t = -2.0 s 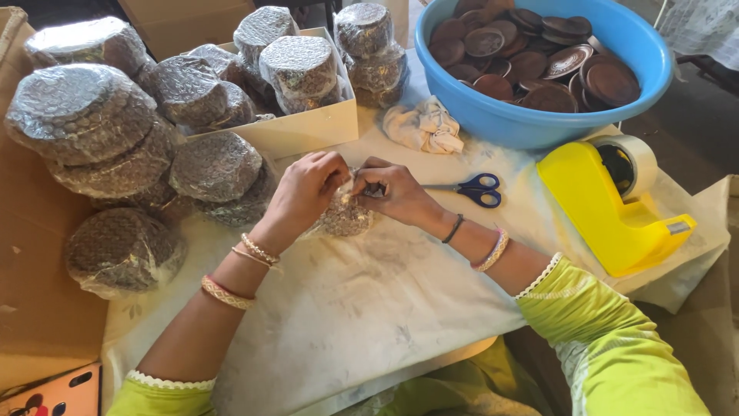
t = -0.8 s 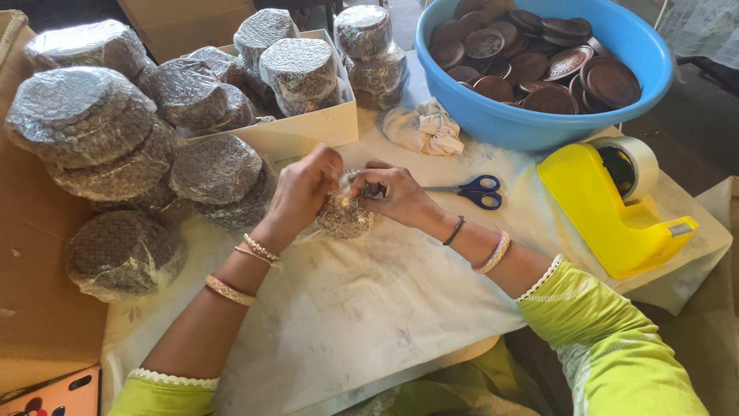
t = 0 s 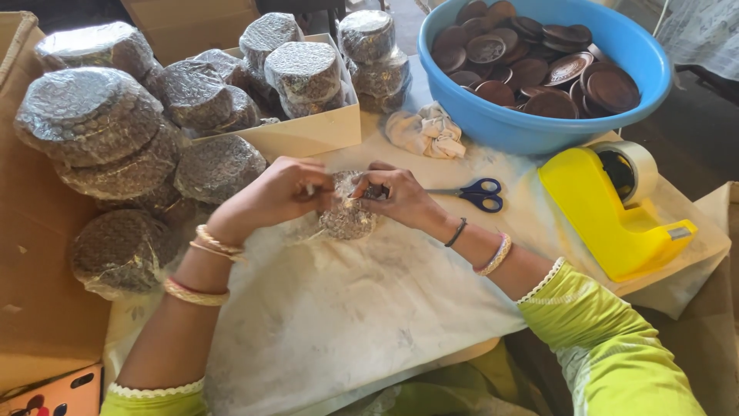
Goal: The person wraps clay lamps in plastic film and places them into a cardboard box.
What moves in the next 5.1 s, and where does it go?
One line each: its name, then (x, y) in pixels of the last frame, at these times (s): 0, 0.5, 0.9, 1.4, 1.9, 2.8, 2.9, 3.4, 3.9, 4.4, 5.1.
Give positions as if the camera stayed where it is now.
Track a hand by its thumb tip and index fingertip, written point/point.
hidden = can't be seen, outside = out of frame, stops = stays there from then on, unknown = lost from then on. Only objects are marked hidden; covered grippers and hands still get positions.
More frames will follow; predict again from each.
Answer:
left hand: (332, 208)/(327, 199) (349, 214)/(353, 181) (350, 213)/(355, 189) (351, 212)/(355, 193) (357, 206)/(352, 191) (357, 204)/(354, 191) (358, 204)/(353, 191) (357, 203)/(353, 189) (357, 203)/(354, 190) (357, 204)/(355, 188) (353, 205)/(354, 196)
right hand: (360, 206)/(358, 196) (381, 186)/(367, 170) (377, 197)/(375, 192) (369, 197)/(371, 183) (363, 194)/(365, 183) (379, 203)/(376, 198) (375, 203)/(374, 195) (370, 200)/(367, 184) (370, 195)/(367, 187) (362, 212)/(364, 182) (373, 193)/(368, 182)

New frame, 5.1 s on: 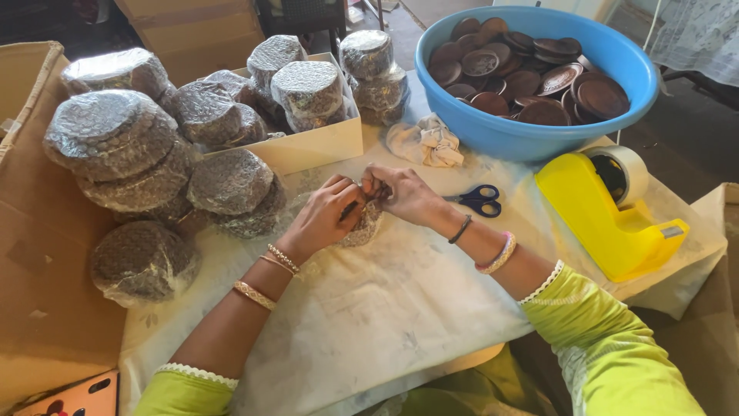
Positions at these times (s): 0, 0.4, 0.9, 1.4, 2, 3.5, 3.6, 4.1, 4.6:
left hand: (356, 211)/(357, 202) (362, 210)/(363, 203) (359, 204)/(366, 194) (369, 224)/(370, 207) (363, 217)/(364, 209) (365, 208)/(364, 201) (365, 210)/(364, 202) (361, 211)/(373, 200) (361, 214)/(367, 204)
right hand: (375, 199)/(369, 188) (378, 201)/(374, 182) (373, 205)/(373, 186) (379, 203)/(373, 182) (375, 210)/(376, 187) (489, 216)/(495, 199) (530, 224)/(535, 213) (696, 253)/(700, 245) (655, 216)/(643, 215)

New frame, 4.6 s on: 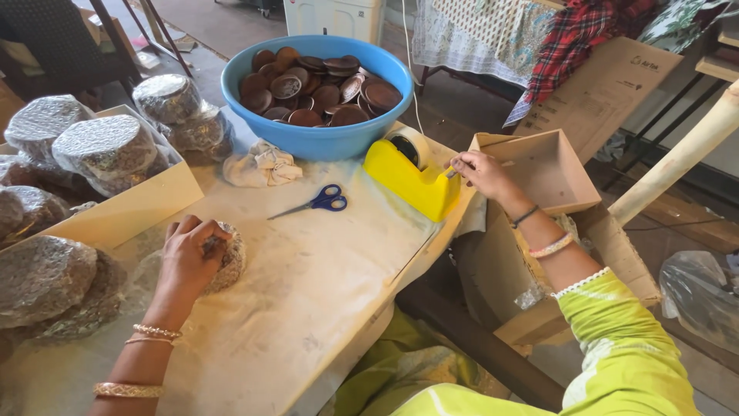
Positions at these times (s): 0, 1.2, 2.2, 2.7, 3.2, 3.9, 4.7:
strip of clear tape: (450, 166) (458, 175) (256, 232) (229, 230) (227, 233) (229, 233) hidden
left hand: (222, 248)/(224, 235) (219, 247)/(223, 237) (226, 246)/(225, 235) (228, 243)/(209, 225) stops
right hand: (453, 163)/(447, 165) (466, 182)/(466, 179) (261, 230)/(265, 227) (238, 236)/(232, 230) (232, 235)/(227, 227) (228, 230)/(233, 219) (230, 223)/(229, 220)

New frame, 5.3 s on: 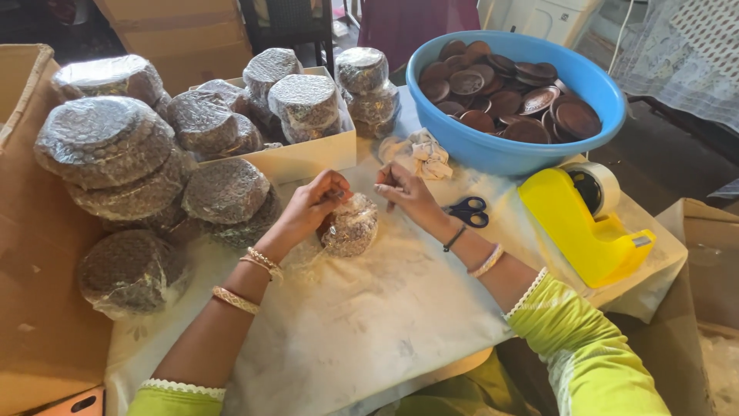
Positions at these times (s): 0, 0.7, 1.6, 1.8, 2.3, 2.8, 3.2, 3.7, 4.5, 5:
left hand: (346, 200)/(345, 190) (329, 205)/(327, 194) (325, 241)/(329, 246) (326, 240)/(328, 245) (332, 253)/(330, 244) (345, 229)/(342, 235) (351, 226)/(342, 225) (317, 234)/(321, 220) (346, 210)/(345, 190) (315, 202)/(322, 184)
right hand: (375, 193)/(377, 188) (344, 251)/(342, 217) (353, 238)/(346, 214) (356, 237)/(348, 212) (360, 233)/(353, 210) (359, 224)/(357, 207) (352, 238)/(355, 211) (353, 230)/(355, 222) (353, 221)/(361, 193) (359, 223)/(355, 212)

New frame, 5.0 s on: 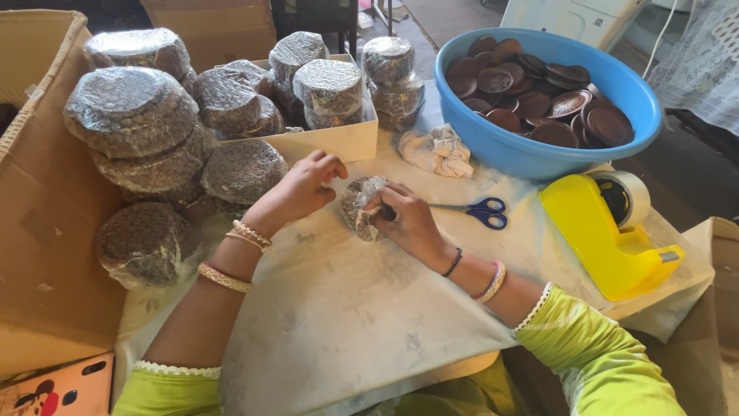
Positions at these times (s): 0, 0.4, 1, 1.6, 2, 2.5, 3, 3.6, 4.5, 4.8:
left hand: (332, 194)/(341, 177) (344, 185)/(349, 181) (364, 217)/(358, 200) (366, 221)/(362, 201) (367, 215)/(368, 201) (380, 232)/(365, 210) (371, 228)/(362, 206) (355, 215)/(361, 204) (386, 241)/(381, 208) (378, 253)/(378, 211)
right hand: (375, 218)/(373, 207) (376, 217)/(379, 206) (381, 215)/(381, 202) (380, 216)/(380, 207) (380, 227)/(379, 208) (379, 227)/(383, 214) (381, 228)/(376, 221) (377, 225)/(383, 192) (390, 225)/(382, 212) (390, 226)/(382, 211)

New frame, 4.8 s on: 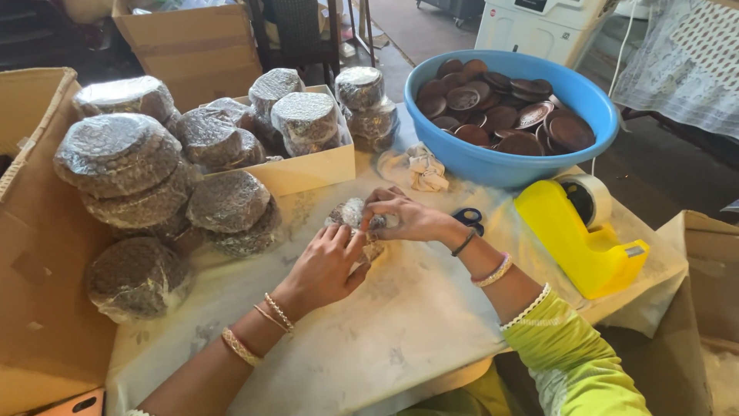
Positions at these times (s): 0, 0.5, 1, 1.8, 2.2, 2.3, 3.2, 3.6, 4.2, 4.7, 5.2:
strip of clear tape: hidden hidden hidden (633, 229) (643, 240) (645, 243) (645, 265) (648, 267) (647, 268) (637, 276) (577, 272)
left hand: (364, 267)/(361, 227) (359, 272)/(358, 238) stops
right hand: (374, 240)/(366, 226) (441, 216)/(441, 199) (630, 224)/(630, 222) (630, 221)/(633, 212) (637, 244)/(658, 230) (644, 249)/(667, 235) (648, 264)/(647, 267) (648, 267)/(650, 272) (645, 269)/(649, 272) (642, 276)/(647, 278) (576, 275)/(584, 269)

